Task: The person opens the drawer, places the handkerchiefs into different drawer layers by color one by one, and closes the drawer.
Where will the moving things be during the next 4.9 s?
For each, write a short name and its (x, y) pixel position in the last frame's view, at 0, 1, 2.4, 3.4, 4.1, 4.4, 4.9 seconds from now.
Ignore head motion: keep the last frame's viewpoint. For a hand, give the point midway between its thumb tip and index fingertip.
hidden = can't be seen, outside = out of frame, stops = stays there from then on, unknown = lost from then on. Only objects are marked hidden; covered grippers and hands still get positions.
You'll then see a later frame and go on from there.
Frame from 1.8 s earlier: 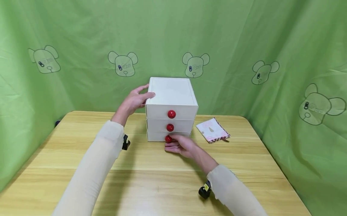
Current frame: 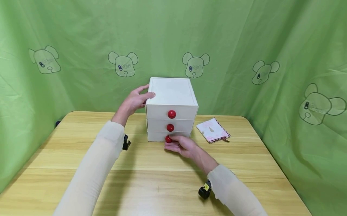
white drawer with red knob: (169, 137) (169, 145) (170, 159) stops
right hand: (177, 137) (177, 148) (177, 170) (177, 171) (181, 178) (190, 157) (218, 116)

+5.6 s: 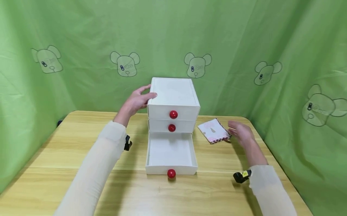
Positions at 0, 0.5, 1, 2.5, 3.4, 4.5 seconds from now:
right hand: (236, 122) (236, 125) (234, 129) (231, 131) (232, 133) (234, 134)

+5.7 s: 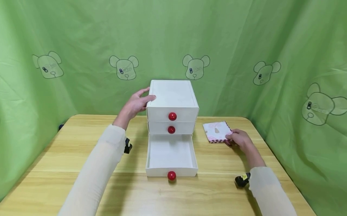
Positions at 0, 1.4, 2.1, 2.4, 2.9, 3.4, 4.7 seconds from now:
folded white and pink handkerchief with checkered trim: (218, 132) (217, 134) (218, 129) (216, 128) (215, 127) (211, 128) (188, 140)
right hand: (235, 135) (234, 135) (231, 125) (230, 122) (229, 121) (226, 122) (203, 133)

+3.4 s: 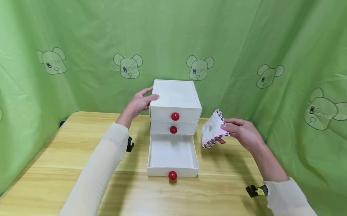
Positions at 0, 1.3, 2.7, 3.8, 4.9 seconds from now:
folded white and pink handkerchief with checkered trim: (214, 130) (190, 141) (174, 150) (170, 151) (167, 153)
right hand: (229, 124) (206, 134) (191, 147) (189, 148) (192, 148)

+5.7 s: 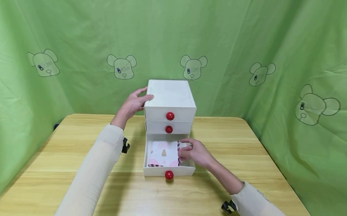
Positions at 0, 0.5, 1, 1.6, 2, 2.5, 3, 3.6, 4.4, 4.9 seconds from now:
right hand: (188, 146) (186, 148) (183, 154) (183, 166) (183, 173) (183, 182) (178, 179) (176, 174) (177, 172) (176, 162)

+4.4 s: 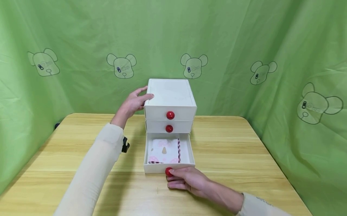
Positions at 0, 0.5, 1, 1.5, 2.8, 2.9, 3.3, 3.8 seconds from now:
white drawer with red knob: (169, 159) (168, 154) (168, 149) (168, 142) (169, 138) (169, 138) (168, 138) hidden
right hand: (177, 171) (177, 161) (176, 154) (177, 146) (177, 138) stops

